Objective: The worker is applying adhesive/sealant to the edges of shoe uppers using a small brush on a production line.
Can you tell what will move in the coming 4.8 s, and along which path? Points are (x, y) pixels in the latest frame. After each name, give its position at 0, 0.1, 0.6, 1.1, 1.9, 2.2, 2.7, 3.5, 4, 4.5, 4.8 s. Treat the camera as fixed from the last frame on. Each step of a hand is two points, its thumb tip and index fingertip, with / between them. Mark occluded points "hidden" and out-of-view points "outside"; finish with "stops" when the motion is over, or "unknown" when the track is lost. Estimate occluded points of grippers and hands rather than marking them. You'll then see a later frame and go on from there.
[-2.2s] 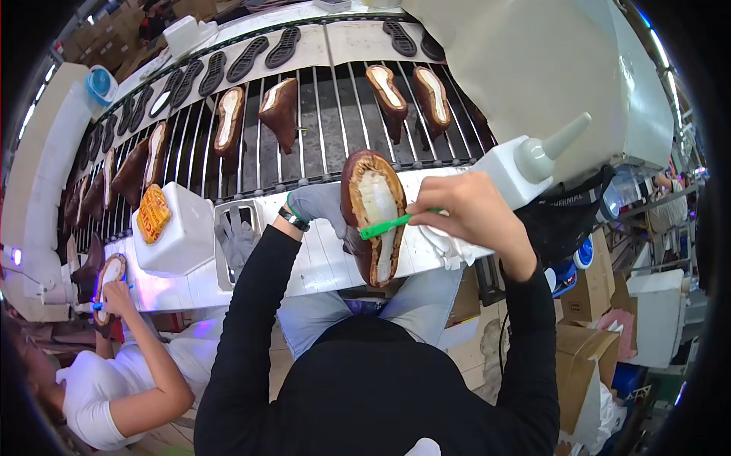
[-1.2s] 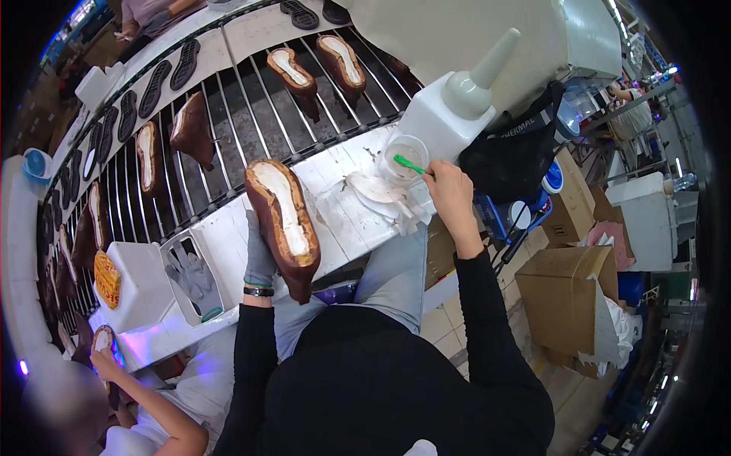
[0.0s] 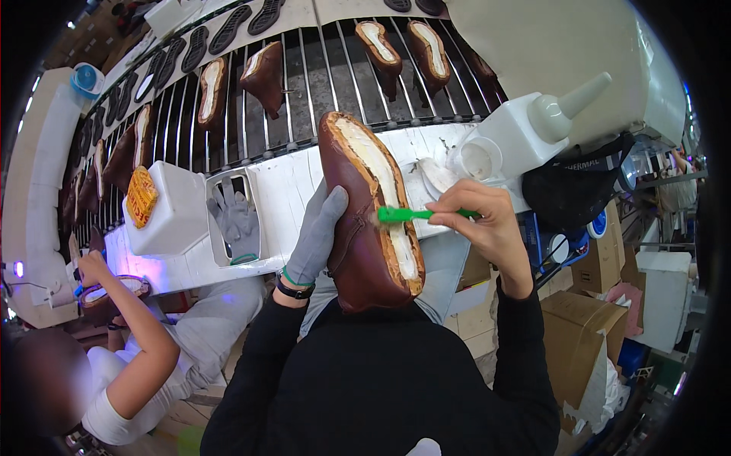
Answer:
green brush: (420, 214) (419, 199) (402, 147) (402, 151) (417, 180) (421, 229) (427, 258) (418, 242) (424, 244) (399, 195) (413, 229)
brown leather boot upper: (370, 217) (371, 216) (379, 221) (376, 226) (372, 219) (366, 218) (367, 229) (379, 275) (370, 276) (375, 260) (378, 266)
left hand: (338, 187)/(352, 170) (340, 190)/(352, 170) (373, 217)/(354, 171) (367, 215)/(365, 178) (342, 192)/(352, 168) (333, 186)/(346, 166) (342, 181)/(364, 177) (429, 273)/(431, 240) (432, 270)/(429, 239) (435, 253)/(429, 216) (439, 263)/(430, 233)
right hand: (434, 223)/(436, 212) (433, 209)/(433, 198) (415, 155)/(417, 148) (420, 154)/(427, 153) (434, 193)/(437, 188) (436, 229)/(434, 219) (442, 259)/(434, 244) (432, 246)/(420, 228) (434, 239)/(427, 226) (418, 204)/(413, 190) (429, 230)/(426, 215)

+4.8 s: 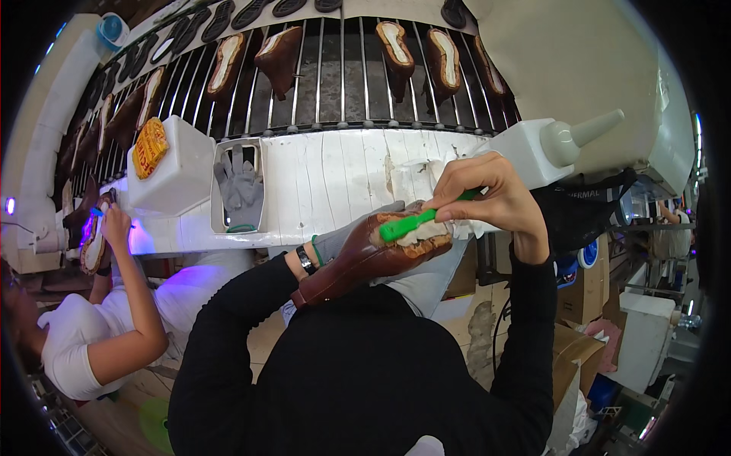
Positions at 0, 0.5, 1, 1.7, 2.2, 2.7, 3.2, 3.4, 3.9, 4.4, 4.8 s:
green brush: (423, 218) (437, 238) (430, 190) (433, 232) (440, 153) (411, 191) (416, 193) (410, 189) (409, 195) (442, 84) (436, 68)
brown leather boot upper: (380, 251) (379, 258) (377, 243) (372, 231) (348, 195) (340, 186) (344, 176) (316, 172) (306, 66) stops
brown leather boot upper: (443, 64) (443, 64) (443, 64) (443, 64) (443, 64) (443, 64) (443, 64) (443, 64) (443, 64) (443, 64) (428, 54)
left hand: (441, 255)/(435, 227) (434, 271)/(437, 240) (396, 203)/(407, 188) (378, 169)/(398, 180) (338, 154)/(349, 156) (329, 210)/(304, 174) (345, 232)/(314, 166) (320, 198)/(311, 171) (314, 75)/(306, 65) (331, 129)/(330, 115) (338, 130)/(339, 118)
right hand: (438, 221)/(437, 206) (455, 239)/(450, 224) (448, 203)/(448, 190) (448, 233)/(448, 220) (448, 168)/(445, 170) (413, 198)/(401, 197) (420, 194)/(407, 196) (415, 195)/(403, 196) (415, 198)/(403, 198) (418, 94)/(423, 97) (418, 81)/(445, 84)

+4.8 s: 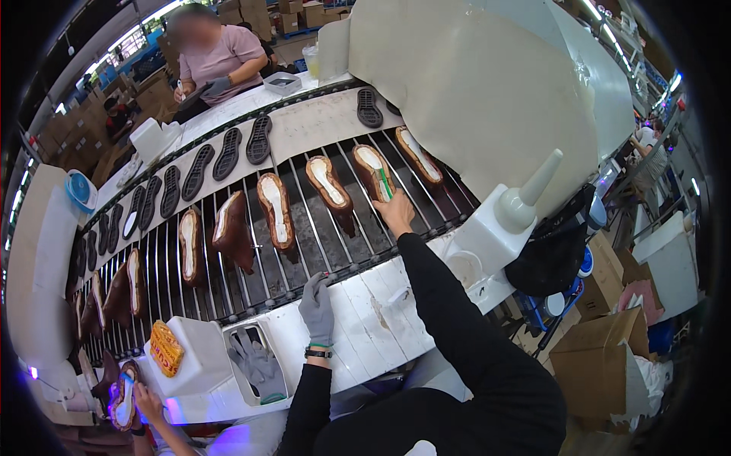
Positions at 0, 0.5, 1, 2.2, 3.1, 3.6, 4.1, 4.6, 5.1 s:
green brush: (385, 182) (413, 143) (478, 265) (414, 340) (411, 295) (409, 327) (408, 337) (406, 376) (408, 358)
brown leather boot upper: (372, 174) (390, 197) (312, 347) (378, 371) (385, 369) (383, 370) (381, 370) (382, 368) (375, 367)
left hand: (322, 286)/(320, 274) (338, 281)/(331, 267) (338, 344)/(303, 330) (408, 358)/(382, 344) (395, 362)/(369, 357) (397, 363)/(365, 354) (406, 366)/(374, 350) (404, 367)/(367, 344) (391, 364)/(368, 338)
right hand: (374, 203)/(398, 193) (398, 187)/(415, 173) (491, 274)/(493, 268) (431, 345)/(426, 337) (424, 307)/(427, 307) (422, 334)/(424, 340) (422, 345)/(423, 345) (419, 379)/(416, 372) (418, 374)/(419, 369)

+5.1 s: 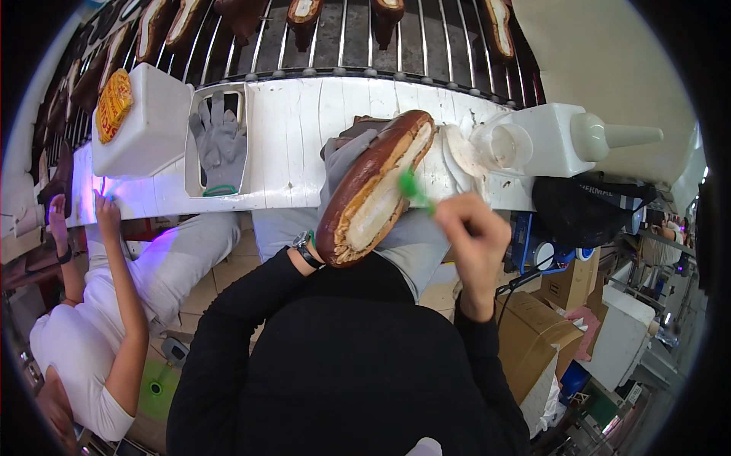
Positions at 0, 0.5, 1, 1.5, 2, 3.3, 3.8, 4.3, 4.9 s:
green brush: (420, 195) (418, 177) (427, 228) (454, 145) (464, 117) (498, 158) (487, 145) (455, 166) (465, 78)
brown leather boot upper: (375, 186) (382, 184) (387, 208) (406, 158) (407, 140) (326, 152) (350, 157) (393, 169) (400, 173)
left hand: (388, 196)/(377, 149) (393, 212)/(376, 158) (398, 226)/(416, 164) (379, 204)/(414, 156) (367, 166)/(410, 133) (304, 115)/(352, 138) (311, 118)/(352, 126) (373, 128)/(383, 108) (404, 176)/(386, 122)
right hand: (422, 224)/(426, 218) (434, 211)/(432, 206) (439, 243)/(445, 231) (473, 162)/(484, 147) (491, 133)/(497, 127) (503, 171)/(507, 177) (493, 168)/(485, 160) (468, 181)/(471, 171) (482, 98)/(481, 97)

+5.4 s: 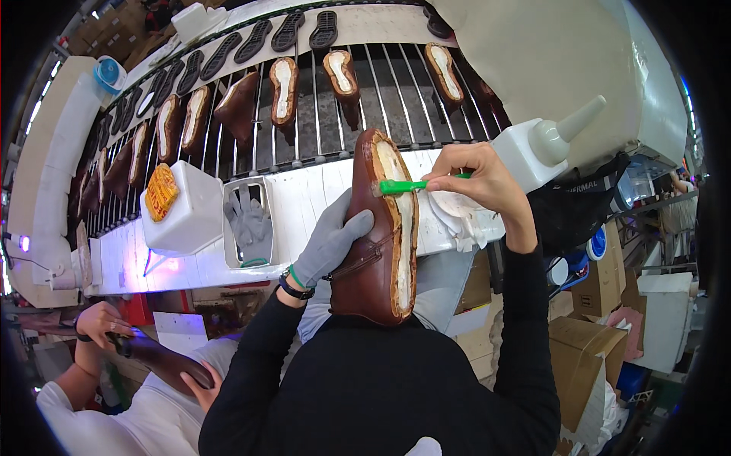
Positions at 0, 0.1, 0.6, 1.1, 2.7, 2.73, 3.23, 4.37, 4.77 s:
green brush: (416, 185) (417, 193) (418, 263) (425, 250) (420, 250) (417, 248) (409, 221) (472, 183) (427, 178)
brown leather boot upper: (378, 231) (376, 230) (366, 219) (368, 221) (378, 280) (377, 278) (384, 272) (384, 245) (338, 227)
left hand: (372, 214)/(374, 189) (367, 211)/(373, 189) (346, 194)/(357, 179) (350, 184)/(363, 177) (422, 279)/(428, 253) (421, 279)/(428, 253) (403, 246)/(416, 229) (413, 233)/(413, 203) (351, 233)/(336, 213)
right hand: (429, 185)/(434, 181) (430, 195)/(433, 189) (430, 260)/(431, 252) (435, 248)/(437, 242) (430, 254)/(427, 244) (428, 253)/(426, 242) (425, 225)/(431, 220) (483, 191)/(477, 190) (437, 192)/(435, 186)

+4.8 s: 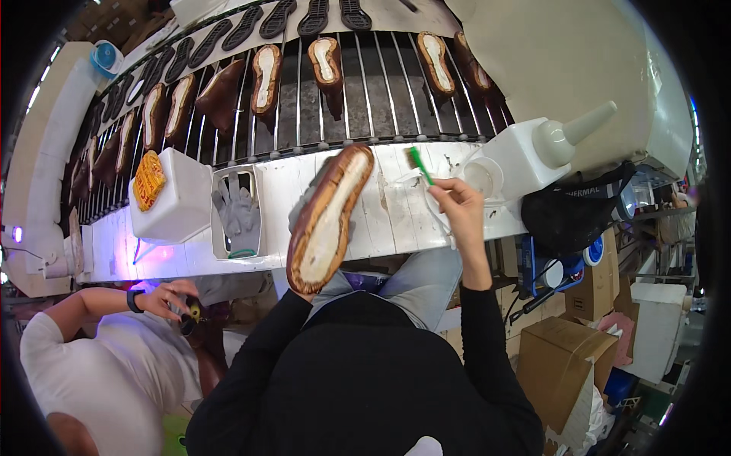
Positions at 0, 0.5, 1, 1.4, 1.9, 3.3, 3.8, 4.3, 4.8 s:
green brush: (424, 171) (387, 192) (380, 215) (386, 201) (368, 246) (466, 193) (476, 194) (493, 204) (444, 182)
brown leather boot upper: (329, 219) (344, 234) (345, 233) (347, 235) (351, 229) (356, 209) (344, 186) (347, 65) (356, 65)
left hand: (343, 226)/(328, 204) (354, 239)/(325, 225) (358, 240)/(324, 222) (361, 242)/(328, 220) (349, 246)/(351, 223) (355, 272)/(340, 205) (335, 209)/(346, 179) (359, 88)/(348, 76) (357, 156)/(356, 142)
right hand: (434, 186)/(432, 180) (401, 206)/(403, 203) (393, 228)/(393, 222) (397, 217)/(399, 216) (386, 256)/(386, 248) (468, 212)/(465, 205) (477, 213)/(475, 206) (490, 225)/(489, 218) (436, 200)/(427, 197)

